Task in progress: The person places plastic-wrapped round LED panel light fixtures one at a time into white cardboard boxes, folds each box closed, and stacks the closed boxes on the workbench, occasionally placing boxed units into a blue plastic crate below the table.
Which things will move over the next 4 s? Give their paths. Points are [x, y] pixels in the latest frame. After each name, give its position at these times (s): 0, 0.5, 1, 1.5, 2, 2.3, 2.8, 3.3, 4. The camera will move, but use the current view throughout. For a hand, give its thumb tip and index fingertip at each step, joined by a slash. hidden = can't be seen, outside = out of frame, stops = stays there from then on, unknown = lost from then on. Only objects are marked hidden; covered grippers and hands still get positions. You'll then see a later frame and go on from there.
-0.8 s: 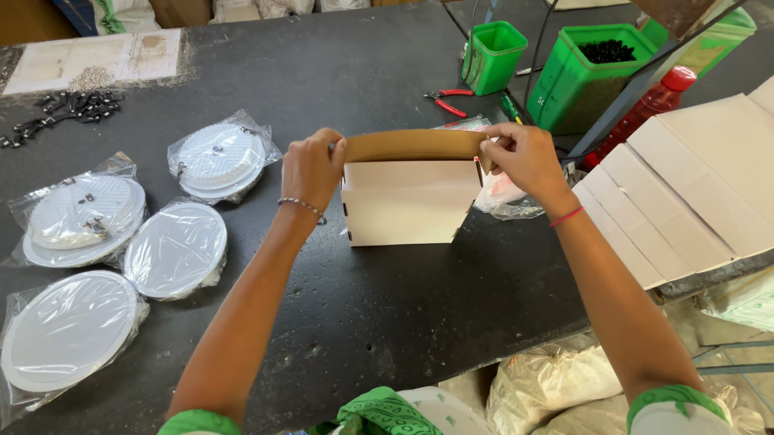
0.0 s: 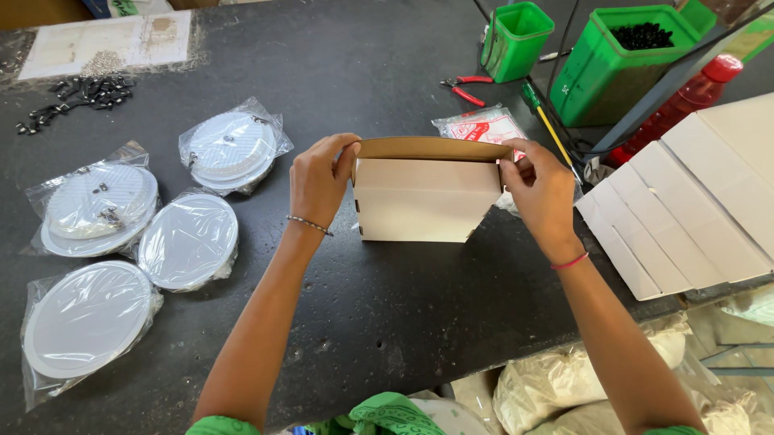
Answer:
white cardboard box: [426, 193] [424, 199] [522, 224] outside outside [735, 141] stops
plastic-wrapped round LED panel light: [87, 321] [87, 321] [87, 321] [87, 321] [87, 321] [87, 321] [87, 321] [87, 321] [67, 328]
left hand: [359, 143]/[356, 138] [375, 202]/[356, 153] [447, 270]/[496, 244] outside outside [586, 268]/[611, 233] outside outside outside
right hand: [504, 162]/[509, 143] [486, 194]/[498, 184] [576, 230]/[602, 191] outside [680, 381]/[679, 370] [527, 359]/[521, 351] [378, 387]/[365, 389] [232, 427]/[221, 428] [140, 273]/[129, 270]

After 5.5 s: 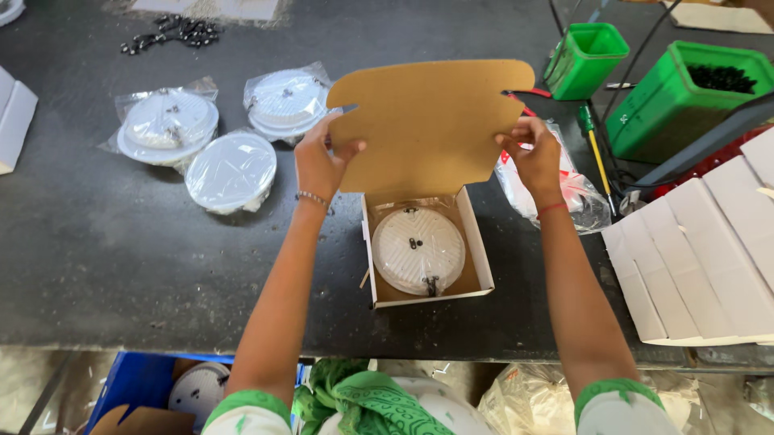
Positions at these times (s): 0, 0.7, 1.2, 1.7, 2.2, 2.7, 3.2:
white cardboard box: [423, 224] [421, 250] [422, 251] [423, 188] [426, 177] [428, 174] [420, 179]
left hand: [357, 141]/[336, 119] [357, 239]/[369, 237] [370, 310]/[372, 269] [371, 165]/[350, 131] [364, 114]/[366, 111] [369, 126]/[369, 119] [371, 150]/[362, 153]
right hand: [497, 138]/[515, 123] [498, 261]/[483, 245] [470, 316]/[475, 270] [500, 177]/[511, 156] [513, 141]/[514, 131] [507, 149]/[511, 123] [434, 198]/[445, 205]

